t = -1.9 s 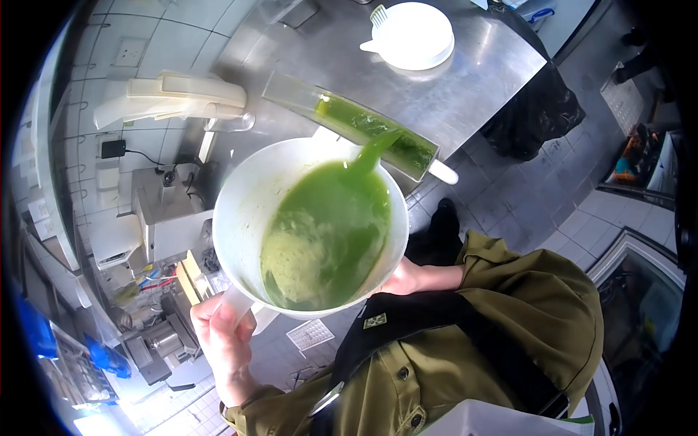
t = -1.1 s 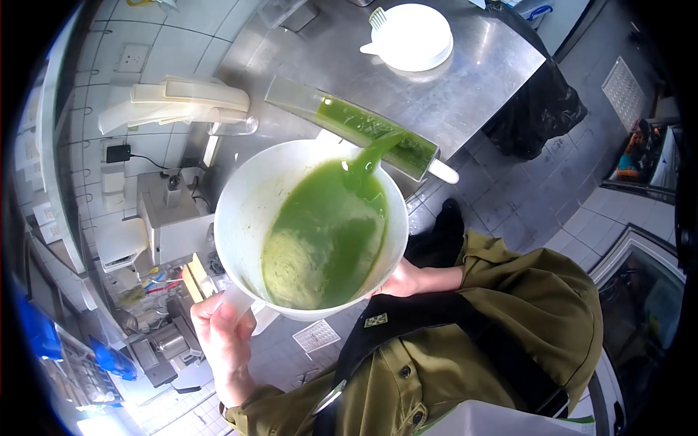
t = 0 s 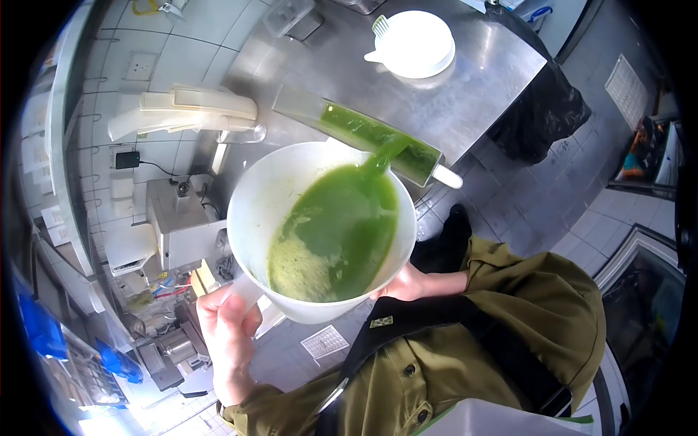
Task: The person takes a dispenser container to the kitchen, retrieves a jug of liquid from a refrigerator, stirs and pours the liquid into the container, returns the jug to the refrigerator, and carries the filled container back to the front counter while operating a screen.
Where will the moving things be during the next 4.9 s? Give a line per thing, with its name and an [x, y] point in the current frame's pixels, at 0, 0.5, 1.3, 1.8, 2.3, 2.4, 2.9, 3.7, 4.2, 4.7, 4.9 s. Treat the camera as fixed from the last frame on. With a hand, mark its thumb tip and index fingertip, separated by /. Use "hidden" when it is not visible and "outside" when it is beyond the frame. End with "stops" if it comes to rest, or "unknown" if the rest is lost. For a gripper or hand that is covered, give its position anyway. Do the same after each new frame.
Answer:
left hand: [229, 295]/[249, 325] [230, 292]/[250, 322] [229, 291]/[252, 316] [229, 288]/[251, 316] [225, 283]/[247, 312] [224, 282]/[247, 311] [223, 278]/[249, 303] [223, 273]/[246, 308] [226, 273]/[248, 306] [225, 270]/[247, 303] [227, 275]/[249, 303]

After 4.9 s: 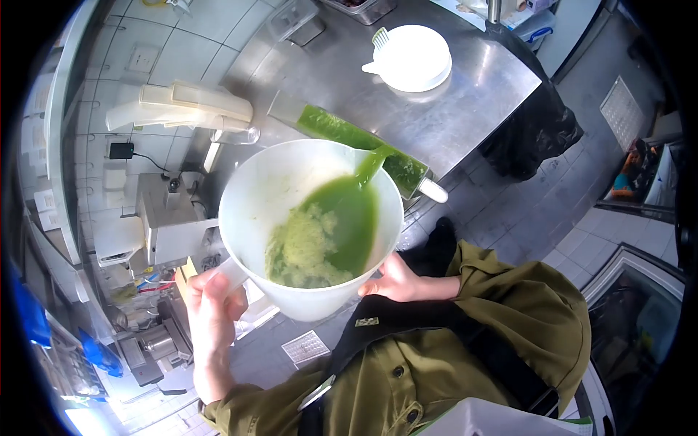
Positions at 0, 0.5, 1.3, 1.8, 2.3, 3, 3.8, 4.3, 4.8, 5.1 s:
translucent plastic jug: [311, 229] [273, 291] [236, 301] [232, 277] [230, 270] stops
long white dispenser lid: hidden [282, 211] [301, 183] [296, 159] [215, 115] [165, 119] [499, 57] [320, 131] [327, 131] [327, 122]
left hand: [217, 274]/[236, 302] [223, 361]/[227, 341] [220, 355]/[231, 355] [225, 328]/[239, 329] [218, 342]/[221, 334] [186, 192]/[174, 177] [221, 348]/[216, 346] [276, 366]/[272, 363] [268, 197]/[271, 190] [280, 95]/[273, 100]
right hand: [359, 295]/[360, 225] [328, 331]/[314, 261] [310, 193]/[301, 179] [296, 144]/[286, 139] [225, 116]/[222, 95] [248, 213]/[245, 160] [463, 93]/[476, 28] [320, 181]/[315, 113] [337, 158]/[329, 113] [328, 154]/[324, 105]

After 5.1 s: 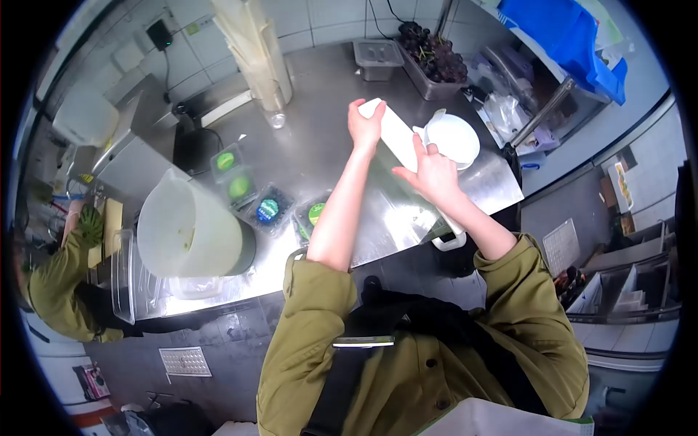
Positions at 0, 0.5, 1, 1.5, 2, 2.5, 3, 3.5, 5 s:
translucent plastic jug: [193, 229] [193, 229] [190, 228] [189, 279] [350, 340] [564, 268] [615, 239] [627, 190] [647, 110]
long white dispenser lid: [406, 147] [408, 156] [417, 165] stops
round white jug lid: [453, 141] [453, 141] [453, 141] [453, 141] [457, 141] [648, 255] [650, 223] [641, 181] [654, 102]
left hand: [379, 104]/[362, 103] [376, 104]/[359, 102] [183, 278]/[188, 282] [161, 353]/[181, 363] outside/[318, 418] [566, 295]/[557, 292] [625, 231]/[620, 231] [634, 181]/[628, 182] [654, 102]/[649, 100]
right hand: [400, 170]/[422, 135] [392, 163]/[415, 128] [458, 264]/[458, 245] [427, 279]/[428, 276] [477, 148]/[476, 151] [635, 273]/[652, 252] [638, 241]/[642, 227] [645, 154]/[644, 153] [656, 205]/[655, 207]

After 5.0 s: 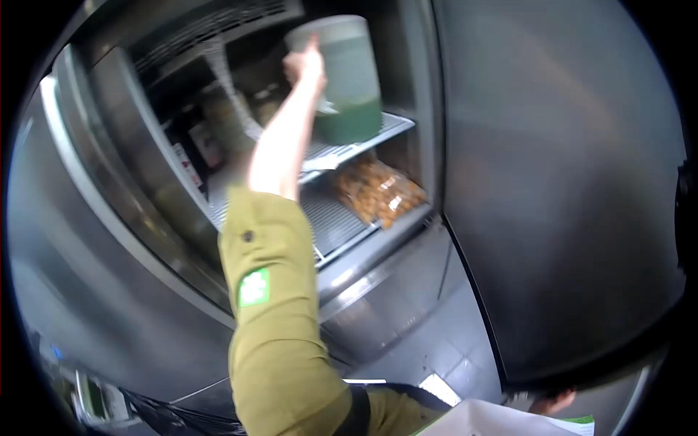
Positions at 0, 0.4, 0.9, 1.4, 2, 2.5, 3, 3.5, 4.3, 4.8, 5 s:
translucent plastic jug: [341, 85] [320, 88] hidden hidden hidden hidden hidden hidden hidden hidden hidden
round white jug lid: [327, 29] [302, 42] hidden hidden hidden hidden hidden hidden hidden hidden hidden
stainless steel refrigerator door: [567, 191] [503, 175] hidden hidden hidden hidden hidden hidden hidden hidden hidden
left hand: [313, 35]/[307, 55] [309, 67]/[295, 73] unknown
right hand: [556, 387]/[569, 371] [487, 382]/[509, 370] [249, 405]/[258, 400] [122, 433]/[118, 427] [90, 414]/[93, 414] [84, 401]/[87, 405] unknown

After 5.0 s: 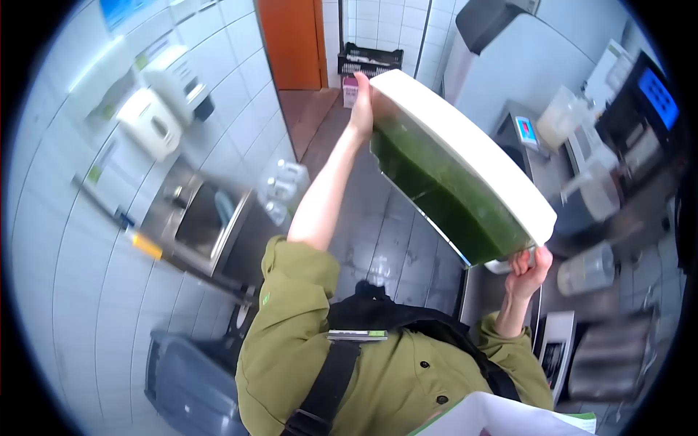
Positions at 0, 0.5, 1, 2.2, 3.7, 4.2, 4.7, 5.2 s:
clear rectangular dispenser container: [449, 185] [383, 32] [316, 13] [161, 53] [42, 207] [38, 237] [40, 245] [40, 246]
long white dispenser lid: [471, 150] [382, 24] [313, 8] [157, 53] [40, 208] [36, 237] [38, 246] [38, 246]
left hand: [351, 78]/[385, 81] [338, 32]/[351, 34] [282, 21]/[289, 20] [145, 69]/[145, 70] [42, 218]/[40, 223] [39, 251]/[38, 256] [41, 263]/[40, 265] [42, 265]/[41, 266]
right hand: [543, 246]/[526, 260] [447, 51]/[444, 59] [357, 13]/[355, 17] [168, 45]/[170, 45] [43, 200]/[44, 204] [40, 226]/[42, 228] [37, 222]/[35, 220] [37, 217]/[36, 216]

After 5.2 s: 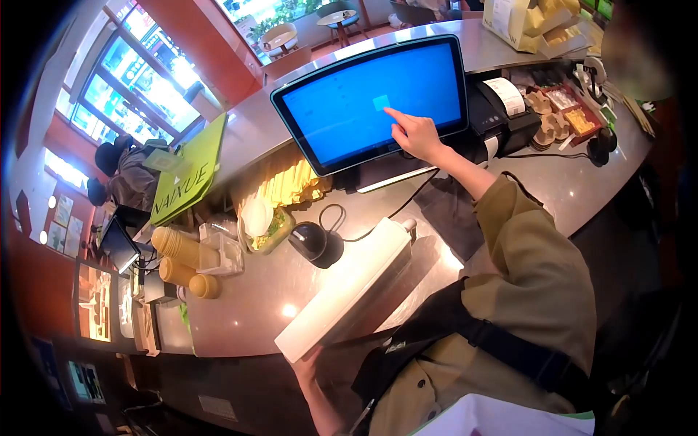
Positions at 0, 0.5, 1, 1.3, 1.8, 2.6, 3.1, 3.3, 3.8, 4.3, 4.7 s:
left hand: [320, 349]/[300, 335] [319, 345]/[282, 330] [315, 344]/[287, 334] [315, 344]/[290, 335] [309, 368]/[254, 352] [313, 354]/[257, 335] [327, 356]/[268, 335] [323, 352]/[268, 334] [321, 349]/[271, 331] [308, 365]/[267, 335] [303, 360]/[271, 333]
right hand: [396, 125]/[388, 110] [373, 124]/[368, 112] [372, 114]/[366, 102] [367, 111]/[359, 94] [432, 111]/[433, 89] [446, 104]/[446, 87] [431, 105]/[426, 92] [433, 103]/[427, 91] [433, 104]/[430, 93] [426, 140]/[423, 128] [427, 114]/[424, 90]

